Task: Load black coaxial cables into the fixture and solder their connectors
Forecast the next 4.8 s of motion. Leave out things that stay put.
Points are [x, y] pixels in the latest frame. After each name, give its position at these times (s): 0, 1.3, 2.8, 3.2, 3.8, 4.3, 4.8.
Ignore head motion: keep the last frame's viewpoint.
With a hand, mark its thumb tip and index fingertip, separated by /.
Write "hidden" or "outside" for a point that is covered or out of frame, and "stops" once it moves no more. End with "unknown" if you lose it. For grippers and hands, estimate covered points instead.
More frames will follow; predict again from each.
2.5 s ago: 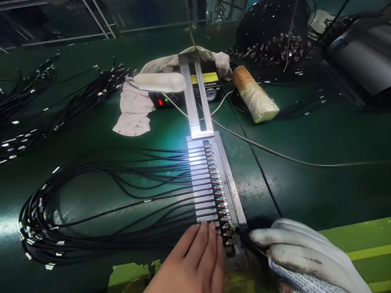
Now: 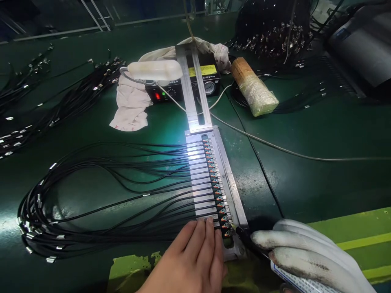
soldering iron with blue-and-white wrapped handle: [280, 272] [286, 281] [287, 289] [286, 287] [284, 282] [283, 279] outside
left hand: [225, 256]/[222, 234] [222, 261]/[224, 242] [230, 265]/[226, 240] [232, 270]/[227, 243] [234, 273]/[226, 243] [230, 269]/[226, 243] [233, 281]/[228, 252]
right hand: [290, 280]/[278, 262] outside/[283, 271] outside/[285, 280] outside/[282, 279] outside/[280, 274] [289, 287]/[280, 266] outside

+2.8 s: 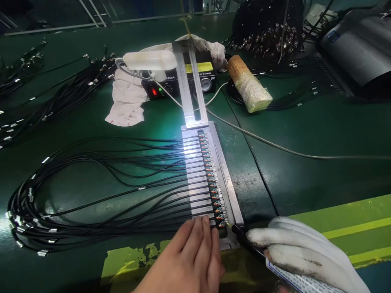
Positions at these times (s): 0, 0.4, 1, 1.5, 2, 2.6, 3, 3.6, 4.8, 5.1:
soldering iron with blue-and-white wrapped handle: [275, 269] [274, 267] [273, 262] [272, 259] [280, 286] [277, 279] [279, 283] [279, 284] [277, 276] [281, 284]
left hand: [224, 253]/[220, 231] [225, 258]/[221, 233] [227, 260]/[220, 233] [224, 256]/[220, 233] [226, 268]/[221, 241] [227, 266]/[224, 242] [225, 269]/[222, 243] [226, 268]/[223, 243] [225, 273]/[222, 245] [227, 271]/[225, 243]
right hand: [284, 286]/[274, 261] [284, 290]/[271, 261] [278, 283]/[269, 257] [277, 266]/[270, 249] outside/[282, 282] outside/[276, 270] outside/[282, 279] outside/[283, 278] outside/[275, 268] outside/[281, 276]

